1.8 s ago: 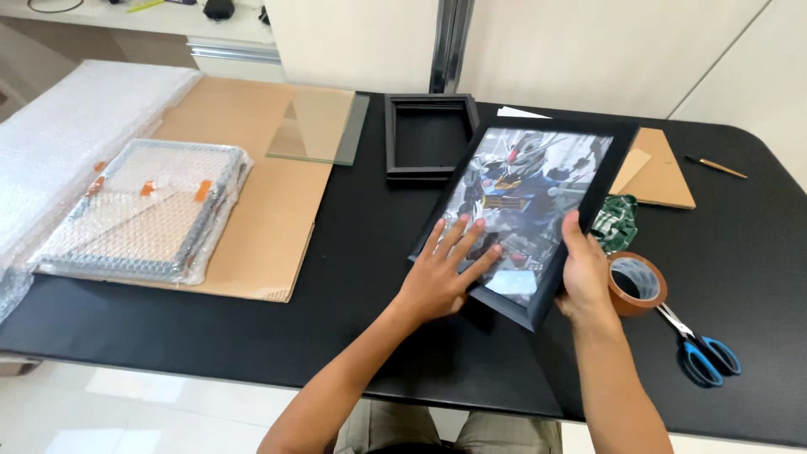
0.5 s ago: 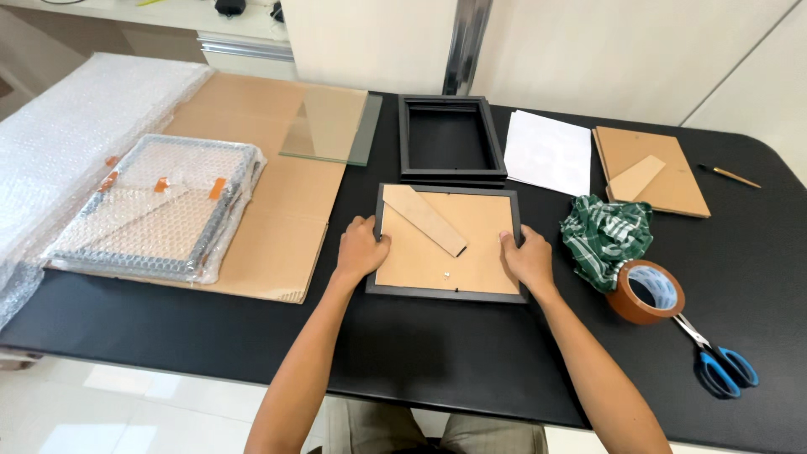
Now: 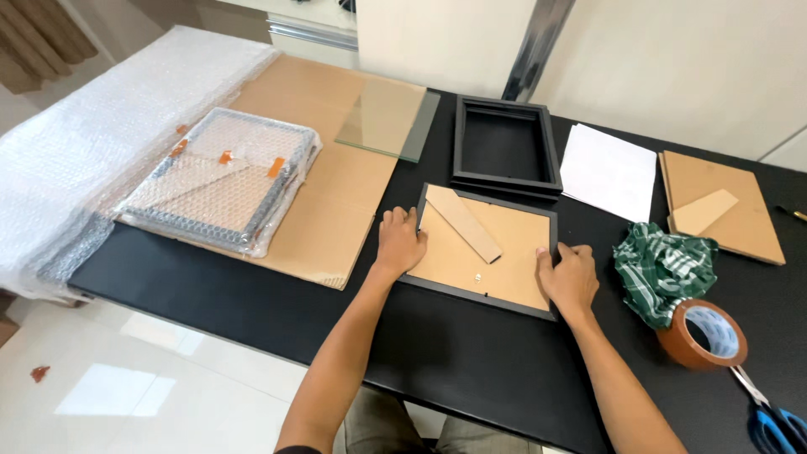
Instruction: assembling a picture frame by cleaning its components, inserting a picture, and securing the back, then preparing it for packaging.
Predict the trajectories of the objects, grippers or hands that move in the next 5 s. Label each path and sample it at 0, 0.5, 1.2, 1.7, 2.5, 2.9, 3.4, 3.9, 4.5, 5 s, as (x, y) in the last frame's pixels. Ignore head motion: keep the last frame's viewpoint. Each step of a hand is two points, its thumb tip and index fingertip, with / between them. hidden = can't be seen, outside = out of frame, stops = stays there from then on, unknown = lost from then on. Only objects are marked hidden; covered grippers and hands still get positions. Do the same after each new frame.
black picture frame with robot artwork: (483, 250) (482, 251) (503, 248) stops
long bubble wrap sheet: (120, 132) (120, 132) (120, 132) (120, 132) (115, 135) (110, 138) (64, 155) (277, 206) (319, 226) (351, 232)
left hand: (422, 233)/(414, 210) (429, 235)/(417, 212) (414, 256)/(413, 245) (161, 271)/(149, 262) (136, 273)/(139, 288) (123, 257)/(125, 260) (92, 223)/(97, 248) (166, 243)/(90, 225) (391, 253)/(370, 226) (401, 245)/(370, 227)
right hand: (543, 254)/(557, 250) (540, 252)/(549, 246) (519, 244)/(516, 230) (189, 245)/(185, 229) (84, 210)/(95, 210) (63, 181)/(63, 174) (45, 96)/(56, 97) (407, 154)/(403, 159) (467, 301)/(467, 256) (570, 264)/(574, 224)

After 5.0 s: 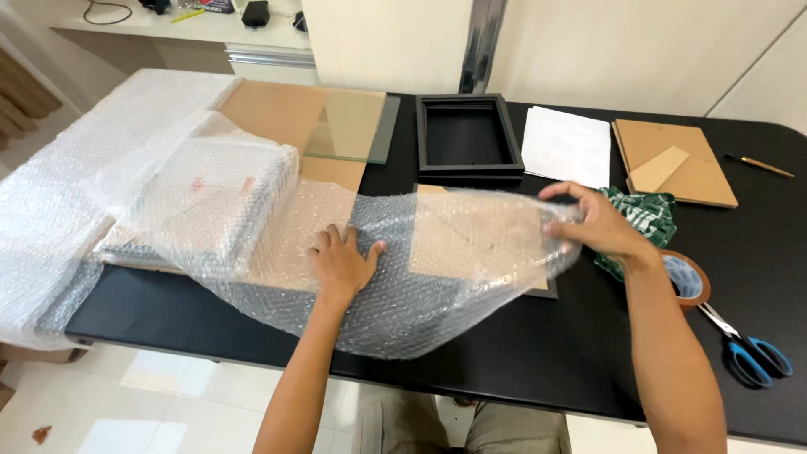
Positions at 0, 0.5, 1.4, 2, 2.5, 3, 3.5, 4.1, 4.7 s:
black picture frame with robot artwork: (483, 240) (483, 240) (505, 226) (645, 172) (668, 146) (525, 192) (496, 231) (502, 230) (510, 223)
long bubble wrap sheet: (334, 240) (327, 240) (326, 243) (365, 225) (376, 223) (351, 230) (336, 231) (348, 230) (348, 230)
left hand: (383, 243)/(351, 231) (387, 231)/(361, 207) (425, 248)/(405, 221) (516, 345)/(513, 298) (555, 336)/(547, 292) (550, 333)/(547, 293) (508, 322)/(499, 290) (481, 261)/(495, 252) (484, 257)/(494, 248)
right hand: (539, 233)/(538, 196) (551, 224)/(558, 227) (564, 210)/(557, 223) (747, 198)/(735, 211) (788, 194)/(757, 182) (630, 192)/(620, 200) (585, 224)/(580, 230) (588, 221)/(577, 226) (611, 214)/(606, 193)

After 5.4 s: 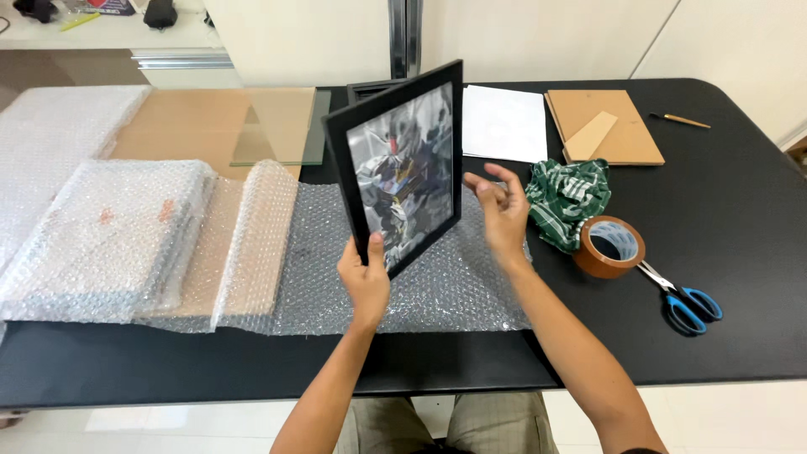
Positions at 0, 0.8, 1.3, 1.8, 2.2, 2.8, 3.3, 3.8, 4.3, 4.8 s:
black picture frame with robot artwork: (401, 170) (387, 171) (413, 219) (416, 252) (415, 251) (413, 254) (409, 254) (406, 253) (400, 252) (394, 249)
left hand: (375, 233)/(381, 258) (368, 239)/(378, 236) (430, 287)/(429, 278) (498, 378)/(475, 346) (494, 379)/(475, 347) (492, 380)/(477, 346) (492, 343)/(489, 324) (498, 312)/(492, 291) (491, 311)/(486, 287) (461, 248)/(461, 231)
right hand: (478, 184)/(486, 165) (498, 188)/(467, 179) (500, 182)/(489, 199) (477, 193)/(485, 210) (477, 193)/(478, 213) (464, 208)/(484, 224) (515, 214)/(518, 213) (517, 230)/(529, 231) (515, 229)/(525, 228) (472, 206)/(482, 182)

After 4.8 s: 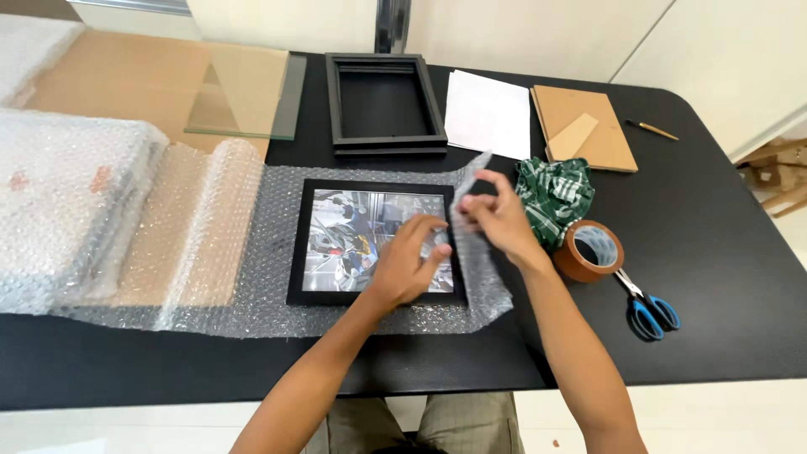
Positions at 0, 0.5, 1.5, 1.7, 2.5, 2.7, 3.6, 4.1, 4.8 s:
long bubble wrap sheet: (233, 242) (231, 248) (230, 247) (226, 248) (202, 240) (203, 244) (406, 235) (408, 245) (316, 173)
left hand: (451, 246)/(449, 226) (426, 282)/(423, 254) (401, 254)/(375, 216) (405, 254)/(373, 216) (79, 268)/(66, 270) (104, 262)/(103, 255) (373, 277)/(366, 247) (418, 273)/(422, 248) (308, 228)/(291, 218)
right hand: (463, 201)/(474, 176) (438, 237)/(438, 205) (427, 250)/(431, 207) (413, 259)/(418, 208) (130, 246)/(136, 239) (110, 217)/(143, 225) (548, 197)/(519, 206) (479, 263)/(482, 258) (377, 185)/(358, 160)

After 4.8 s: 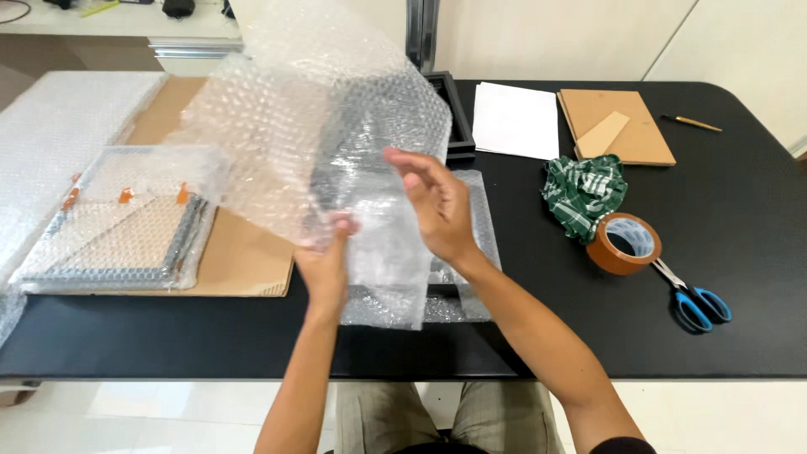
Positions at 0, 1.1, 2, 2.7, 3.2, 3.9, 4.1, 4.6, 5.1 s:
black picture frame with robot artwork: (403, 242) (414, 238) (411, 240) (401, 242) (420, 242) (442, 246) (444, 247) (450, 246) (442, 246)
long bubble wrap sheet: (353, 177) (277, 244) (278, 246) (278, 246) (286, 245) (314, 253) (317, 254) (316, 248) (315, 248)
left hand: (347, 223)/(333, 215) (355, 250)/(333, 246) (344, 249)/(334, 252) (333, 247)/(330, 232) (349, 249)/(348, 232) (371, 252)/(369, 234) (370, 249)/(363, 232) (395, 242)/(391, 223) (371, 253)/(381, 227)
right hand: (404, 173)/(388, 154) (476, 234)/(486, 225) (465, 230)/(480, 227) (498, 234)/(487, 202) (526, 231)/(531, 218) (572, 231)/(577, 219) (576, 231)/(580, 219) (585, 224)/(589, 211) (586, 228)/(590, 215)

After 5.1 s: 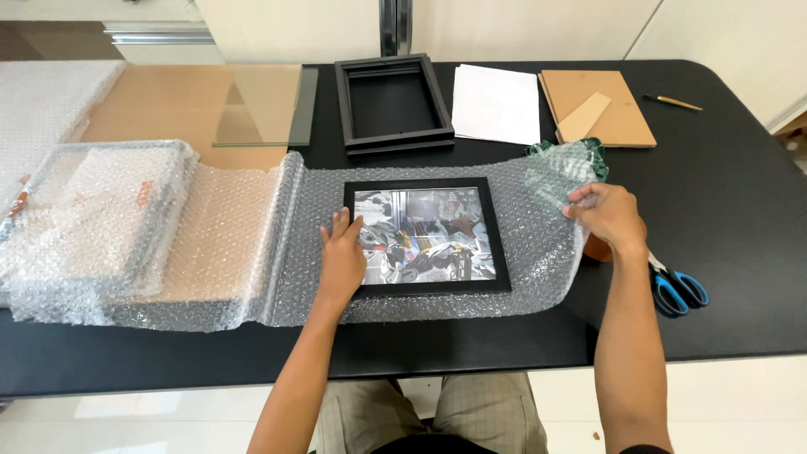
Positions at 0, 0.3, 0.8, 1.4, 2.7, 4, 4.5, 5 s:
long bubble wrap sheet: (293, 242) (291, 245) (271, 246) (274, 245) (301, 240) (440, 236) (446, 234) (447, 238)
left hand: (351, 245)/(360, 218) (349, 243)/(357, 216) (350, 241)/(356, 213) (353, 241)/(360, 211) (171, 269)/(176, 260) (384, 260)/(371, 239) (383, 255)/(362, 237) (357, 243)/(352, 226)
right hand: (568, 214)/(572, 200) (573, 207)/(575, 172) (529, 180)/(529, 156) (457, 301)/(455, 245) (157, 241)/(198, 215) (476, 214)/(501, 213) (491, 222)/(495, 225) (482, 202)/(492, 216)

